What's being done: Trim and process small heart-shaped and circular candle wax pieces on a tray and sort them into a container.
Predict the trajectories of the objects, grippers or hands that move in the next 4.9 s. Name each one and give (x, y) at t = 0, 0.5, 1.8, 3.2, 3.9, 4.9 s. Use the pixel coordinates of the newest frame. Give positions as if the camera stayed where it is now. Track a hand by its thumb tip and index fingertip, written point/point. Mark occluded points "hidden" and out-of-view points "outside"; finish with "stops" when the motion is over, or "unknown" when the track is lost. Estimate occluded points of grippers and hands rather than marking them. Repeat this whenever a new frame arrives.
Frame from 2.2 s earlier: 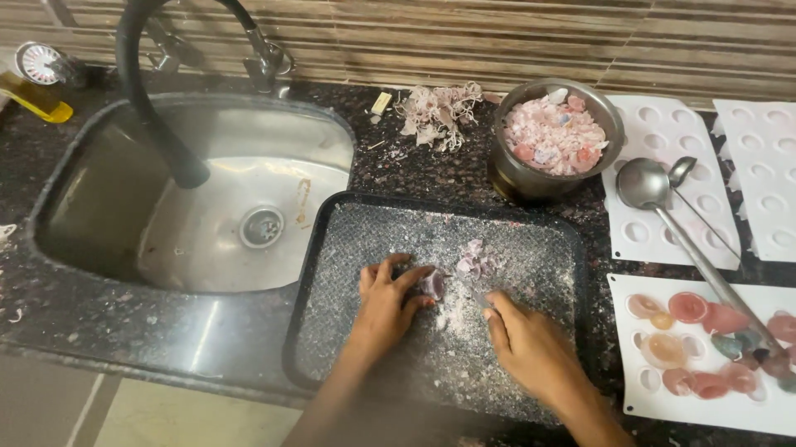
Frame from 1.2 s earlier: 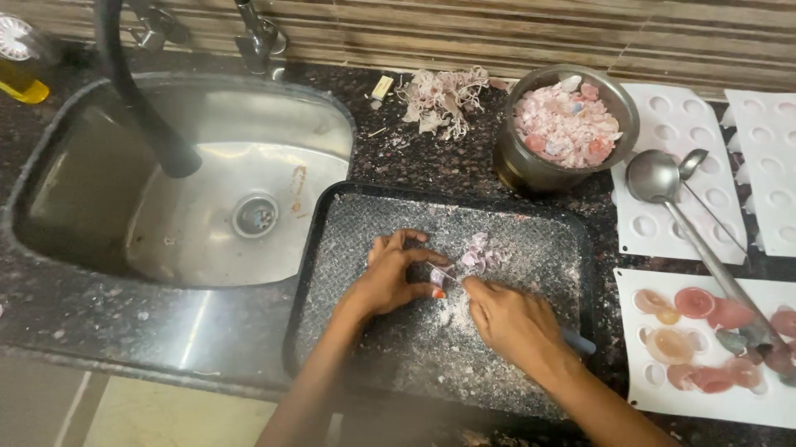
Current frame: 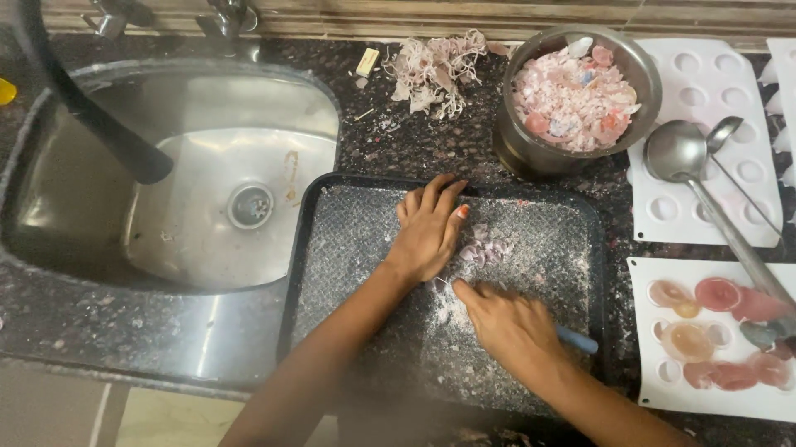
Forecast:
blue-handled knife: (510, 312) (513, 308) (489, 306) (471, 244) (491, 318) (503, 319)
purple molded wax piece: hidden hidden (438, 268) (417, 285) (413, 280) hidden
left hand: (462, 209)/(461, 182) (460, 205)/(462, 181) (433, 292)/(447, 255) (418, 298)/(423, 278) (422, 292)/(415, 264) (435, 212)/(417, 180)
right hand: (474, 298)/(467, 291) (480, 291)/(472, 293) (464, 299)/(462, 291) (446, 249)/(451, 233) (461, 305)/(459, 299) (465, 302)/(466, 296)

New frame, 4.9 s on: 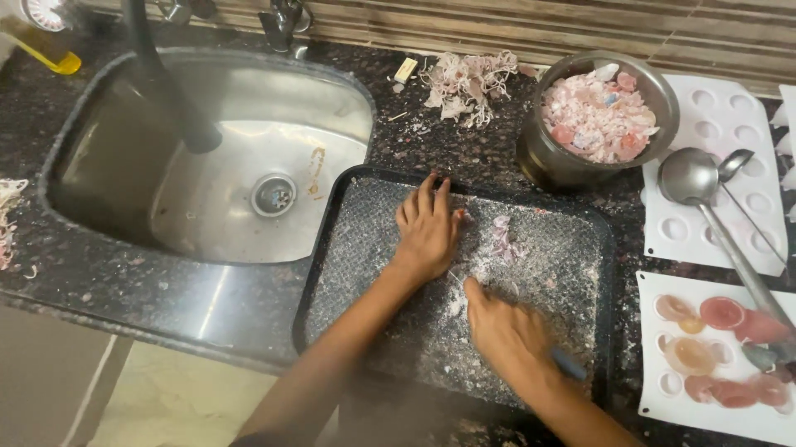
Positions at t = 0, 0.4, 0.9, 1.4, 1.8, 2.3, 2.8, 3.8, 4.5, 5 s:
blue-handled knife: (512, 319) (508, 320) (512, 305) (524, 310) (548, 303) (504, 310) (508, 315) (506, 303) (528, 313) (506, 322)
bunch of chopped purple wax bits: (502, 237) (502, 237) (502, 237) (498, 244) (522, 230) stops
left hand: (457, 211)/(443, 179) (449, 218)/(443, 175) (432, 230)/(423, 202) (437, 234)/(439, 206) (450, 246)/(450, 232) (443, 270)/(442, 257) (490, 180)/(475, 145) (494, 192)/(501, 176) (449, 265)/(433, 247) (435, 278)/(430, 254)
right hand: (477, 298)/(478, 294) (479, 300)/(478, 297) (495, 301)/(493, 294) (493, 291)/(492, 293) (517, 286)/(519, 283) (475, 289)/(483, 285) (473, 291)/(482, 288) (477, 284)/(481, 282) (503, 305)/(505, 306) (477, 306)/(478, 302)

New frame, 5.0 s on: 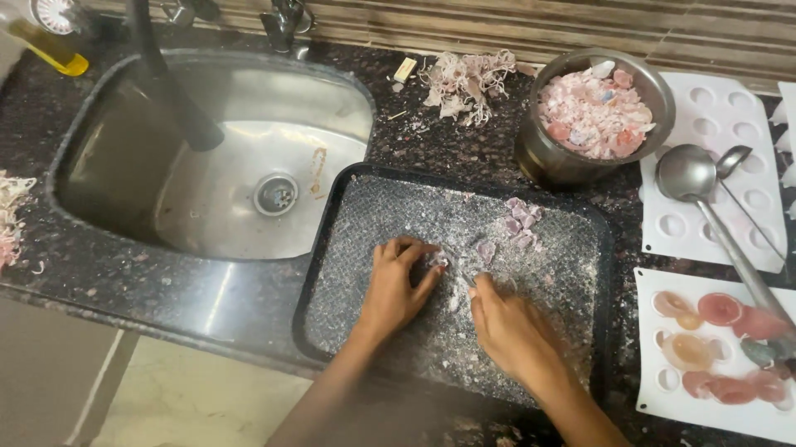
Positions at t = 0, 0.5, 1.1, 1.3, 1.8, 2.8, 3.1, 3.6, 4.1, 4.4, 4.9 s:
blue-handled knife: (507, 315) (489, 308) (483, 316) (490, 317) (511, 288) (526, 308) (530, 314) (542, 311) (586, 289) (581, 302) (558, 275)
bunch of chopped purple wax bits: (521, 223) (521, 223) (521, 223) (521, 223) (521, 223) (521, 223) (521, 223) (521, 223) (515, 237) (516, 237) (499, 232)
left hand: (437, 272)/(432, 248) (424, 286)/(433, 227) (430, 294)/(437, 237) (433, 290)/(437, 234) (454, 263)/(454, 241) (480, 271)/(486, 227) (475, 290)/(488, 234) (476, 285)/(481, 232) (497, 276)/(449, 202) (520, 279)/(493, 195) (489, 246)/(491, 211)
right hand: (478, 300)/(479, 296) (467, 291)/(473, 279) (474, 294)/(471, 286) (466, 290)/(474, 287) (493, 295)/(486, 286) (503, 289)/(506, 288) (505, 287)/(511, 278) (518, 279)/(523, 285) (561, 270)/(572, 251) (552, 277)/(552, 260) (507, 258)/(525, 229)

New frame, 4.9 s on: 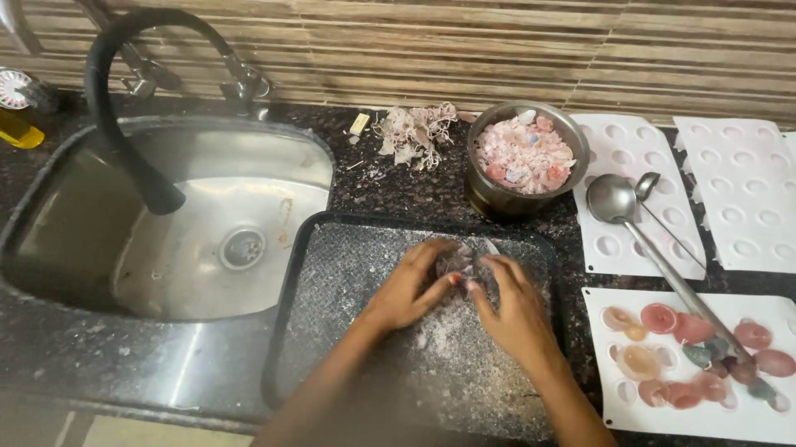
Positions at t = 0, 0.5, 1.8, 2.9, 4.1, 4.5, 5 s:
blue-handled knife: (520, 298) (518, 318) stops
bunch of chopped purple wax bits: (460, 263) (440, 289) (527, 156) (534, 163) stops
left hand: (452, 277)/(451, 244) (436, 277)/(422, 243) (407, 276)/(416, 242) (417, 308)/(412, 270) (425, 316)/(420, 279) (423, 316)/(420, 272) (452, 318)/(442, 277)
right hand: (471, 287)/(484, 258) (426, 310)/(440, 277) (530, 136)/(535, 124) (435, 333)/(433, 306) (542, 152)/(534, 138) (510, 191)/(499, 181) (443, 347)/(464, 308)

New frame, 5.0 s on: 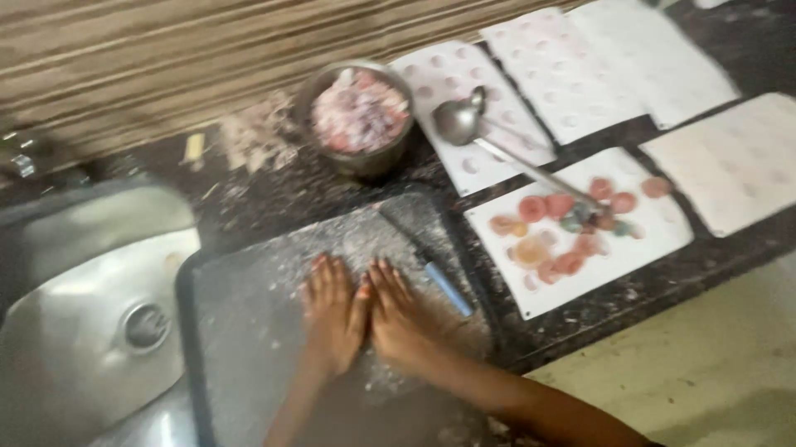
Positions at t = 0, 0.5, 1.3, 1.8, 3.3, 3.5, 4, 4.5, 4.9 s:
left hand: (359, 294)/(336, 260) (384, 353)/(314, 300) (378, 345)/(313, 281) (377, 333)/(311, 286) (405, 315)/(343, 269) (520, 295)/(456, 232) outside outside outside
right hand: (364, 324)/(369, 278) (381, 349)/(407, 287) (384, 343)/(363, 329) (382, 349)/(360, 352) (480, 160)/(454, 143) (681, 192)/(663, 177) outside outside outside

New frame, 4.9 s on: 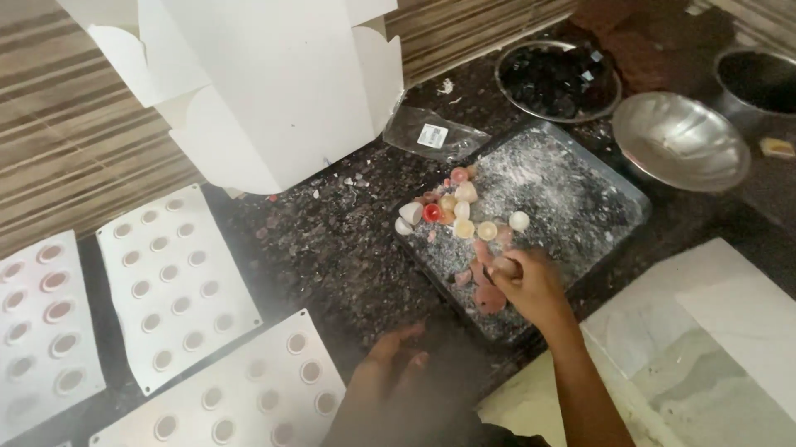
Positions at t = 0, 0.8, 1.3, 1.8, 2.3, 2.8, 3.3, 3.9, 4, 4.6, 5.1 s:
large beige wax piece: (505, 266) (553, 211) stops
bunch of flat pink wax pieces: (486, 294) (481, 287) (473, 282) (473, 265) (461, 268) (432, 273) (424, 284) (435, 279) (439, 275) (426, 279) (424, 283)
left hand: (420, 361)/(416, 333) (447, 269)/(435, 255) (458, 261)/(445, 249) (442, 258)/(445, 248) (444, 242)/(465, 232) (413, 242)/(430, 220) (404, 259)/(418, 235) (415, 254)/(435, 233) (419, 249)/(438, 229) (412, 250)/(427, 229) (411, 255)/(426, 233)
right hand: (499, 273)/(508, 255) (489, 307)/(463, 237) (483, 298)/(462, 265) (481, 271)/(472, 263) (485, 261)/(464, 245) (512, 243)/(503, 230) (480, 292)/(463, 265) (496, 278)/(494, 278) (488, 256)/(484, 255) (530, 270)/(527, 253) (481, 300)/(469, 282)

